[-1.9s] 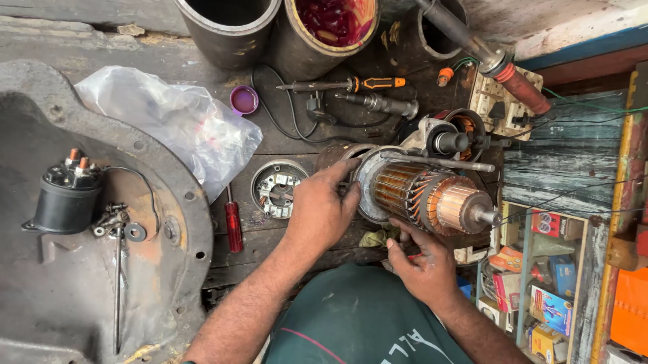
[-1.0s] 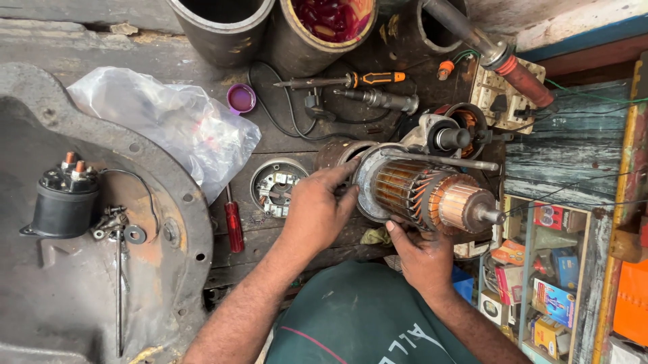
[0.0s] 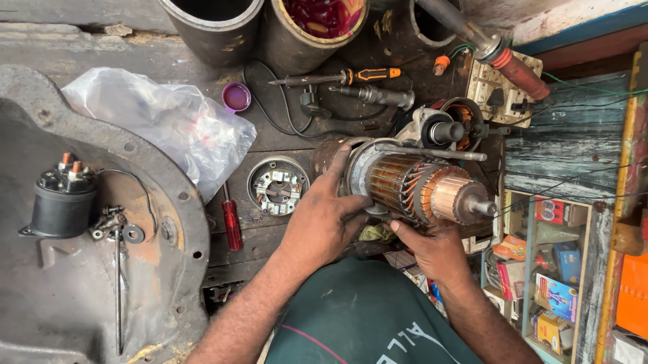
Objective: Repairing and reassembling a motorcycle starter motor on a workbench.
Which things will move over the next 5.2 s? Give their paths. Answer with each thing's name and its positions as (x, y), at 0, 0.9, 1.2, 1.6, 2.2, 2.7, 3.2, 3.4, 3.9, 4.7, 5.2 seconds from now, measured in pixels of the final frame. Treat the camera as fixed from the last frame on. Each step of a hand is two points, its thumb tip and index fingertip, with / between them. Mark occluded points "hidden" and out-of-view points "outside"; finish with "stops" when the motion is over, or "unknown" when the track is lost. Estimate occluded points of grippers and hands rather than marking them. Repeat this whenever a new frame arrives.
starter motor armature and drive housing assembly: (400, 182) (398, 183) (397, 185) (399, 183) (397, 184) (400, 182) (397, 177) (395, 177) (389, 171) (385, 164) (385, 167)
left hand: (364, 222)/(367, 201) (358, 209)/(350, 185) (360, 163)/(347, 135) (365, 152)/(364, 139) (365, 152)/(362, 141) (369, 153)/(363, 139) (368, 150)/(365, 133) (362, 151)/(356, 130) (351, 198)/(334, 164) (356, 196)/(328, 164) (361, 201)/(332, 163)
right hand: (396, 225)/(401, 203) (391, 227)/(390, 219) (391, 226)/(391, 214) (392, 226)/(392, 216) (390, 225)/(395, 213) (393, 226)/(400, 214) (390, 222)/(388, 211) (390, 226)/(386, 212) (395, 221)/(391, 209) (403, 207)/(403, 197) (403, 215)/(395, 209)

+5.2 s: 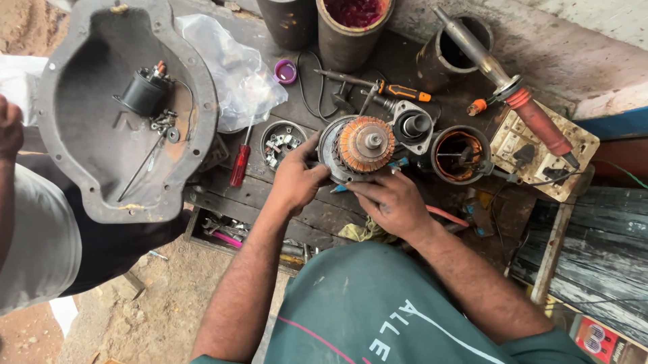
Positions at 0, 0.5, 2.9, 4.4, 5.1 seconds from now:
starter motor armature and drive housing assembly: (359, 148) (361, 142) (359, 161) (371, 180) (367, 172)
left hand: (328, 168)/(322, 132) (324, 157)/(321, 125) (317, 152)/(325, 124) (329, 129)/(332, 121) (321, 155)/(336, 121)
right hand: (358, 195)/(350, 183) (359, 193)/(349, 179) (358, 218)/(360, 197) (382, 241)/(367, 231) (353, 225)/(322, 220)

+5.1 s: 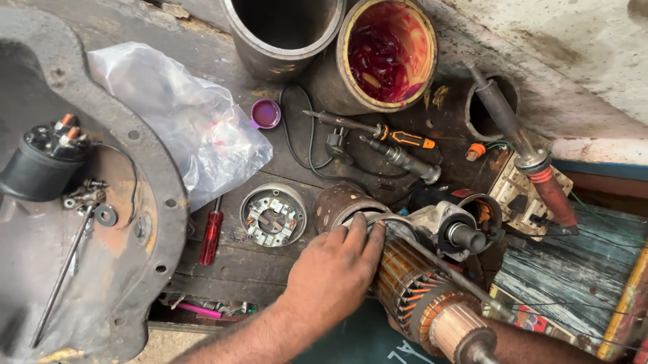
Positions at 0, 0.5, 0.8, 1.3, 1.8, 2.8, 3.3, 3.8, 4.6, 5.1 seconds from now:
starter motor armature and drive housing assembly: (407, 271) (408, 267) (402, 271) (397, 269) (395, 260) (400, 242) (415, 306) stops
left hand: (362, 266)/(377, 222) (356, 265)/(382, 225) (356, 260)/(381, 232) (375, 230)/(372, 216) (375, 224)/(377, 210) (370, 205)/(361, 193) (308, 253)/(288, 224) (246, 350)/(229, 335) (270, 312)/(256, 292) (272, 330)/(250, 313)
right hand: (387, 321)/(352, 319) (433, 274)/(391, 278) (433, 262)/(397, 266) (445, 348)/(434, 284) (420, 334)/(417, 314) (443, 327)/(437, 308) (438, 352)/(432, 323) outside/(405, 330) (545, 210)/(536, 164) (452, 116)/(411, 83)

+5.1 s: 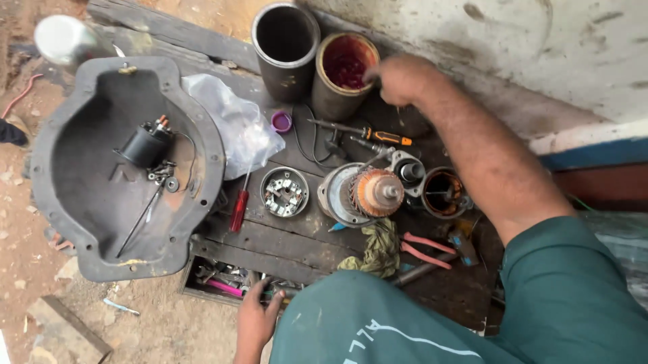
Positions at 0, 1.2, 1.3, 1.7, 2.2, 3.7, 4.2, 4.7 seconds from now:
olive green rag: (377, 251) (377, 251) (377, 251) (377, 251) (377, 251) (381, 309) (329, 318) (320, 269)
left hand: (283, 296)/(266, 284) (289, 273)/(279, 258) (285, 274)/(274, 259) (279, 280)/(267, 268) (281, 287)/(270, 273) (390, 307)/(361, 268) (277, 336)/(278, 309) (278, 273)/(302, 251)
right hand: (394, 99)/(366, 84) (426, 148)/(424, 107) (401, 126)/(398, 81) (379, 119)/(362, 84) (392, 122)/(385, 97) outside/(399, 302) outside/(338, 299) (321, 310)/(308, 270)

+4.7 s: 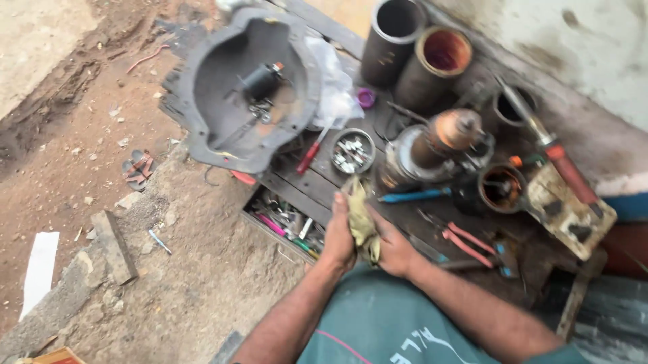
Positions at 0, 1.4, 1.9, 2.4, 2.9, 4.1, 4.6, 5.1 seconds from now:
starter motor armature and drive housing assembly: (430, 150) (430, 150) (429, 147) (427, 153) (413, 156) (403, 142) (406, 153) (382, 143)
small metal pin: hidden hidden (340, 255) hidden hidden (421, 236) (428, 246) (391, 249)
left hand: (335, 194)/(356, 191) (262, 76)/(267, 67) (336, 259)/(341, 252) (384, 224)/(374, 203) (374, 163)/(384, 148) (419, 252)/(406, 222) (418, 189)/(378, 158) (373, 169)/(352, 117)
right hand: (360, 237)/(358, 204) (454, 222)/(477, 206) (466, 174)/(471, 124) (457, 184)/(461, 130) (400, 203)/(437, 183) (418, 249)/(421, 241) (430, 254)/(432, 247) (392, 257)/(394, 251)

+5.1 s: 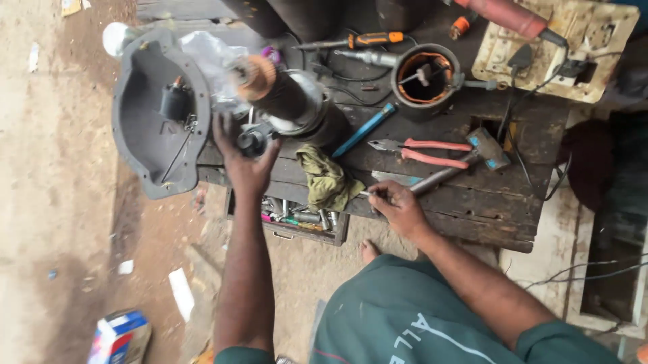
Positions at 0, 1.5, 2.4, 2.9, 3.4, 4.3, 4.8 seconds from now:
starter motor armature and drive housing assembly: (283, 104) (292, 96) (290, 101) (285, 102) (285, 91) (277, 81) (282, 86)
small metal pin: (367, 193) (360, 158) hidden hidden (291, 55) (291, 51) (297, 54)
left hand: (275, 141)/(216, 111) (287, 150)/(287, 131) (295, 157)/(242, 113) (267, 138)/(241, 109) (248, 128)/(243, 110) (234, 101)/(233, 101) (235, 100)/(234, 102)
right hand: (372, 200)/(371, 193) (359, 167)/(364, 160) (350, 107)/(359, 83) (304, 76)/(296, 64) (296, 58)/(289, 52) (295, 55)/(297, 45) (302, 59)/(300, 49)

